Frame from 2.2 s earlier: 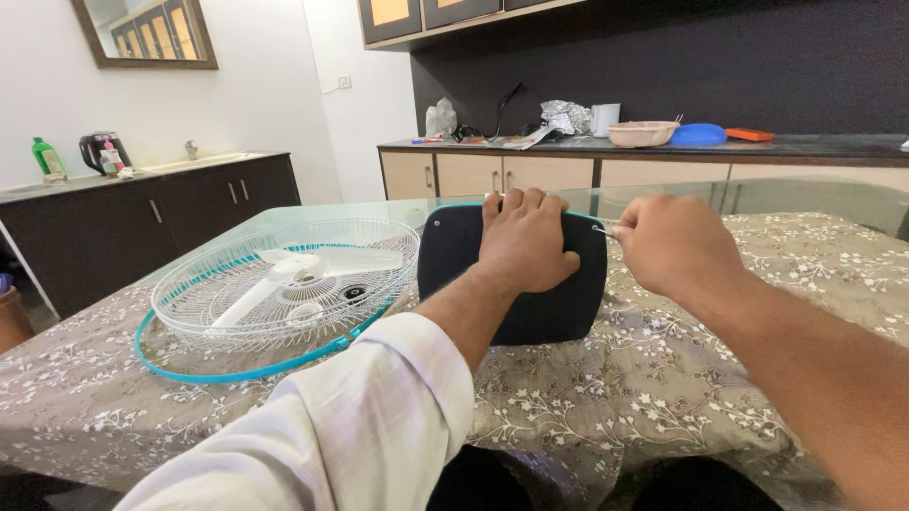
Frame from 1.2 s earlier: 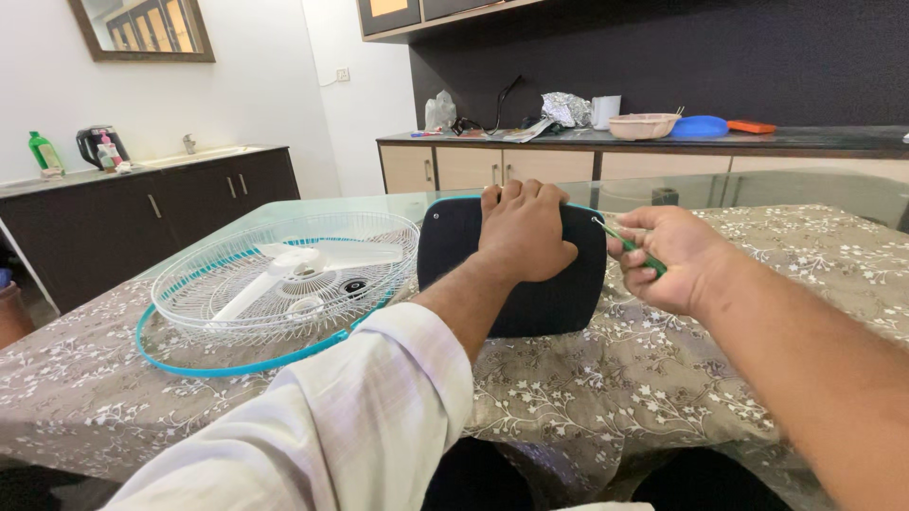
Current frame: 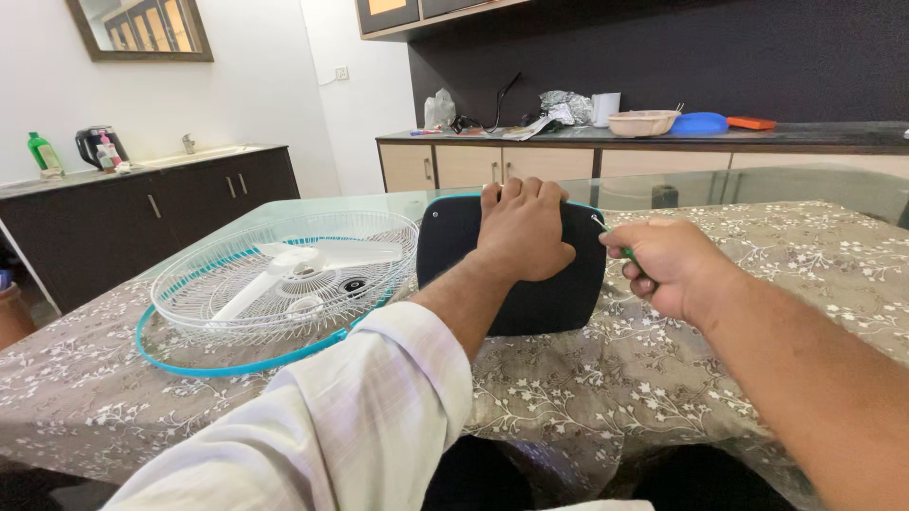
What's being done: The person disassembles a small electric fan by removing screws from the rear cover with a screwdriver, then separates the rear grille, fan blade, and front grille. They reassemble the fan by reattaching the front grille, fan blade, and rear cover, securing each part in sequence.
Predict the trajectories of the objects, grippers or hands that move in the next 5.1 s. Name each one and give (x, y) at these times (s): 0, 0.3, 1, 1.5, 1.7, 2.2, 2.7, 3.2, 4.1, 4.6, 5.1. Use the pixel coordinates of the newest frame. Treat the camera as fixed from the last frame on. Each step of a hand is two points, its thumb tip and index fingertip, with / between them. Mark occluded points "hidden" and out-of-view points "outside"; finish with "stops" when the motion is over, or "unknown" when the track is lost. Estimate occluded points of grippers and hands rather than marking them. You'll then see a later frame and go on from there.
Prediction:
teal fan body with black base plate: (511, 267) (509, 266) (507, 266) (510, 266) (510, 266) (510, 266) (510, 266) (510, 266) (510, 265) (515, 242) (528, 216)
green screwdriver: (619, 244) (602, 227) (622, 264) (634, 318) (625, 332) (623, 333) (596, 321) (590, 330) (623, 305) (628, 302) (629, 300)
left hand: (564, 253)/(555, 191) (563, 253)/(556, 193) (551, 253)/(556, 194) (517, 311)/(517, 303) (512, 343)/(514, 341) (511, 345)/(511, 342) (572, 349)/(554, 319) (564, 354)/(546, 318) (511, 330)/(512, 324) (488, 296)/(483, 306) (536, 278)/(516, 269)
right hand: (609, 239)/(613, 242) (611, 236)/(623, 233) (607, 238)/(611, 248) (620, 344)/(626, 349) (616, 351)/(624, 349) (610, 352)/(623, 361) (581, 341)/(582, 349) (571, 364)/(582, 365) (592, 318)/(591, 319) (598, 313)/(601, 312) (598, 309)/(602, 312)

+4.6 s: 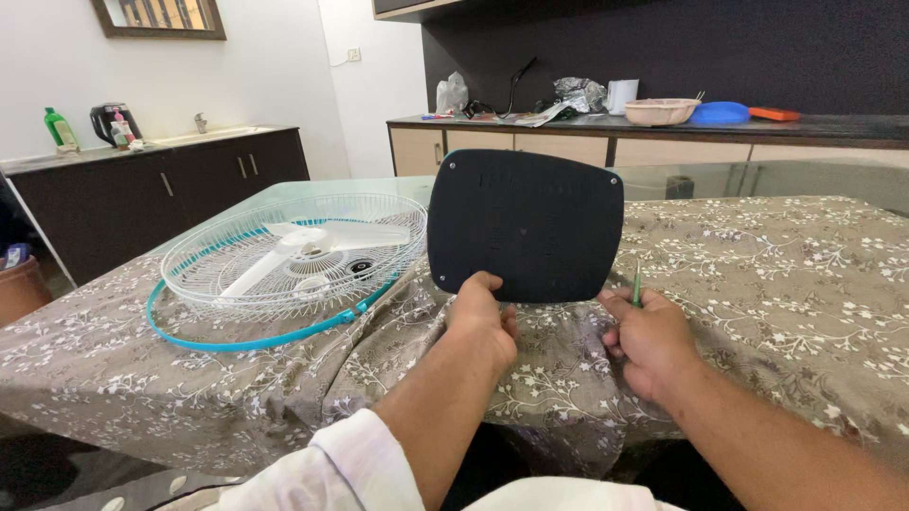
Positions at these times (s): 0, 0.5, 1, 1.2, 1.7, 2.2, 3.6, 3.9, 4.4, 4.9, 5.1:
teal fan body with black base plate: (524, 226) (538, 201) (480, 229) stops
green screwdriver: (636, 288) (637, 286) (620, 287) (615, 282) (598, 263) (594, 262) (593, 300) (591, 295) (591, 298) (589, 294) (585, 292)
left hand: (496, 279)/(491, 289) (544, 263)/(524, 254) (553, 275)/(566, 278) (553, 273)/(567, 275) (553, 277)/(562, 276) (546, 269)/(559, 274) stops
right hand: (606, 298)/(608, 298) (606, 295)/(610, 297) (590, 297)/(591, 299) (586, 290)/(587, 293) (574, 272)/(573, 277) (571, 274)/(573, 277) (588, 312)/(582, 286) (587, 311)/(582, 291) (587, 313)/(589, 294) (580, 308)/(579, 294) (578, 306)/(573, 302)

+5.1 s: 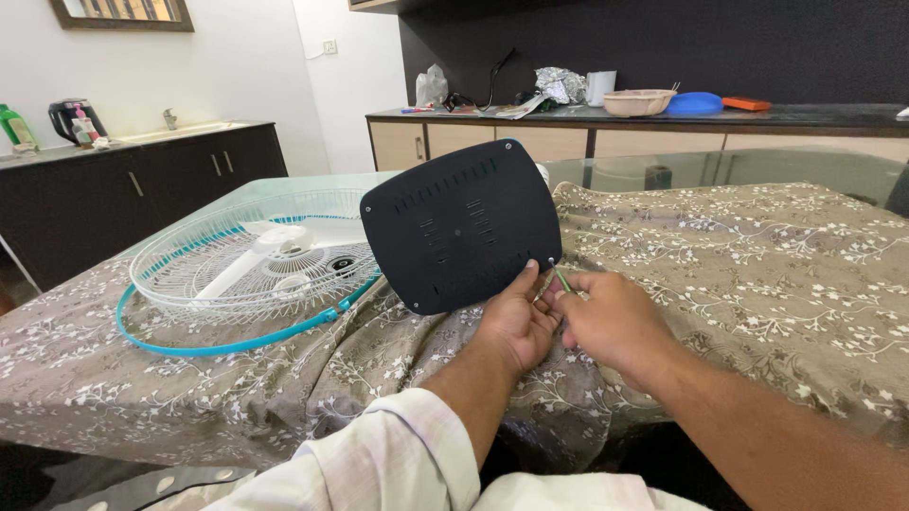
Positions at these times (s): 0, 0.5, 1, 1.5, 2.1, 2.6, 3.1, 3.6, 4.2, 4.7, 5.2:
teal fan body with black base plate: (460, 227) (461, 228) (462, 229) (461, 227) (463, 229) (463, 228) (465, 228) (464, 227) (473, 227) (478, 236) (498, 240)
green screwdriver: (565, 284) (564, 283) (564, 280) (576, 289) (567, 293) (563, 289) (566, 293) (564, 281) (567, 274) (586, 296) (505, 305)
left hand: (532, 263)/(545, 269) (532, 264)/(546, 271) (532, 265)/(547, 272) (530, 265)/(543, 272) (533, 265)/(552, 276) (530, 266)/(549, 279) (533, 264)/(553, 277) (533, 262)/(553, 276) (533, 263)/(554, 279) (522, 257)/(571, 289) (480, 268)/(514, 286)
right hand: (558, 298)/(554, 294) (559, 298)/(547, 306) (561, 296)/(547, 305) (577, 281)/(575, 286) (558, 279)/(558, 281) (558, 271)/(560, 276) (561, 274)/(560, 280) (573, 281)/(562, 278) (569, 277)/(569, 276) (576, 275)/(571, 280) (513, 305)/(522, 318)

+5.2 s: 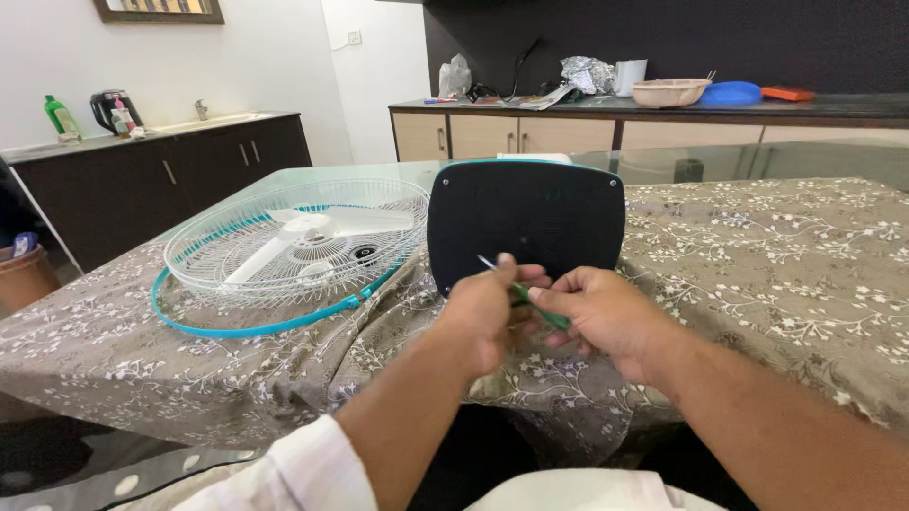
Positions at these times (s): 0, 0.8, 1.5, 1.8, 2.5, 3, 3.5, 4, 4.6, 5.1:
teal fan body with black base plate: (525, 227) (525, 227) (611, 214) (624, 221) (611, 213) (610, 217) (618, 186) (667, 170) (693, 180) (679, 195)
green screwdriver: (528, 295) (468, 297) (416, 299) stops
left hand: (505, 257)/(539, 276) (440, 266)/(380, 231) (577, 207)/(555, 208) (533, 192)/(556, 217) (532, 182)/(554, 211) (563, 172)/(576, 188) (569, 159)/(567, 171) (593, 142)/(590, 158) (609, 155)/(600, 171) (606, 188)/(606, 201)
right hand: (538, 295)/(547, 309) (604, 307)/(607, 312) (601, 298)/(614, 284) (636, 254)/(646, 268) (551, 273)/(669, 195) (557, 288)/(660, 208) (607, 294)/(705, 198) (709, 309)/(725, 262) (734, 310)/(770, 272) (758, 297)/(782, 280)

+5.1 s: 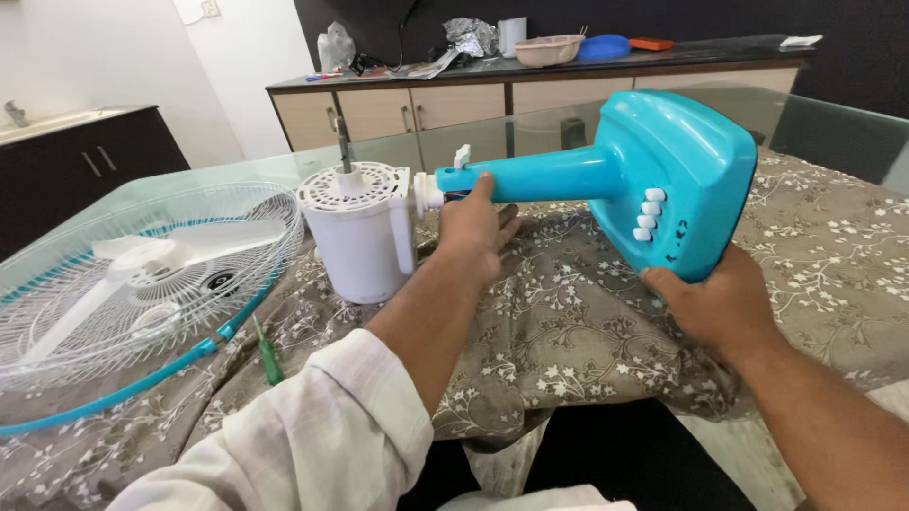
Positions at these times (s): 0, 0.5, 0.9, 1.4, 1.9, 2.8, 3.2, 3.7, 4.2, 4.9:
teal fan body with black base plate: (561, 175) (603, 183) (559, 193) (570, 195) (575, 196) (532, 222) (461, 244) stops
white wire rear fan grille: (145, 278) (145, 278) (145, 278) (145, 278) (145, 278) (145, 278) (145, 278) (152, 263) (154, 254) (222, 132)
white three-blade fan propeller: (145, 258) (145, 258) (145, 258) (145, 258) (145, 258) (145, 258) (145, 258) (145, 258) (133, 242) (186, 135)
white plastic ring nut: (156, 318) (156, 318) (156, 318) (156, 318) (156, 318) (156, 318) (156, 318) (156, 318) (152, 275) (310, 253)
black round blade cap: (219, 282) (219, 282) (219, 282) (219, 282) (219, 282) (219, 282) (219, 282) (219, 282) (218, 249) (282, 162)
left hand: (486, 176)/(492, 188) (414, 217)/(344, 206) (394, 249)/(303, 180) (416, 256)/(337, 171) (416, 279)/(347, 207) (399, 289)/(337, 225) (156, 314)/(116, 319) (50, 317)/(65, 343) (23, 268)/(27, 299) (103, 231)/(123, 254)
right hand: (648, 275)/(669, 253) (681, 268)/(714, 244) (658, 283)/(696, 238) (680, 250)/(732, 226) (684, 248)/(749, 220) (700, 238)/(806, 223) (592, 241)/(635, 196) (485, 319)/(510, 300) (486, 319)/(506, 303) (487, 292)/(514, 268)

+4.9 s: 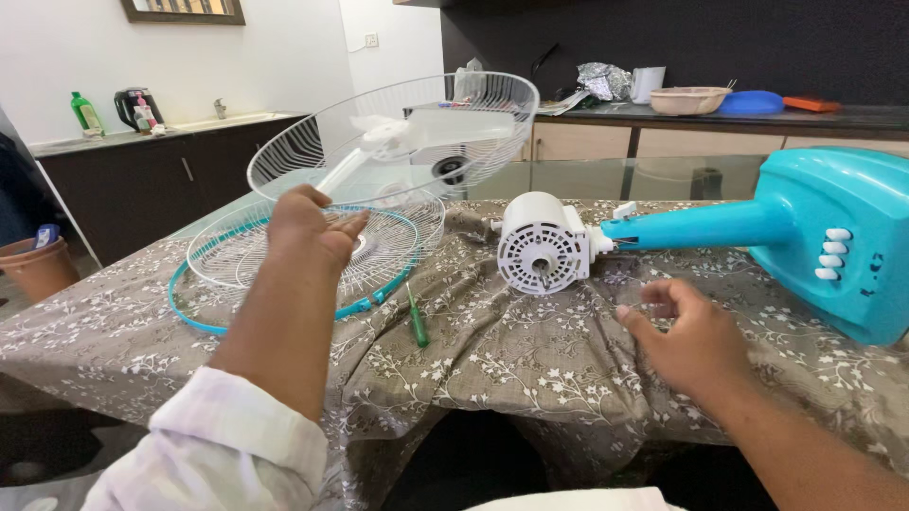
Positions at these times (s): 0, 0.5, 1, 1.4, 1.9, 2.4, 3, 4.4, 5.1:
white wire rear fan grille: (395, 139) (599, 166) (589, 185) (596, 190) (594, 188) (594, 192) (593, 188) (573, 196) (565, 172)
white three-blade fan propeller: (389, 138) (580, 155) (584, 178) (584, 183) (381, 82) (327, 236) stops
white plastic ring nut: (456, 248) (570, 252) (584, 286) (570, 287) (572, 279) (572, 278) (568, 279) hidden hidden
black round blade cap: (450, 169) (646, 228) (641, 271) (631, 278) (633, 271) (634, 269) (630, 269) hidden (600, 254)
left hand: (323, 201)/(322, 221) (518, 253)/(490, 231) (522, 261)/(469, 195) (483, 224)/(478, 214) (307, 174)/(303, 179) (303, 274)/(300, 262) (539, 213)/(530, 208) (319, 235)/(300, 237) (514, 198)/(491, 161)
right hand: (619, 312)/(645, 296) (650, 240)/(627, 251) (643, 280)/(632, 285) (623, 293)/(606, 294) (623, 281)/(613, 282) (624, 278)/(615, 282) (623, 274)/(612, 281) (633, 222)/(640, 208) (581, 271)/(592, 240)

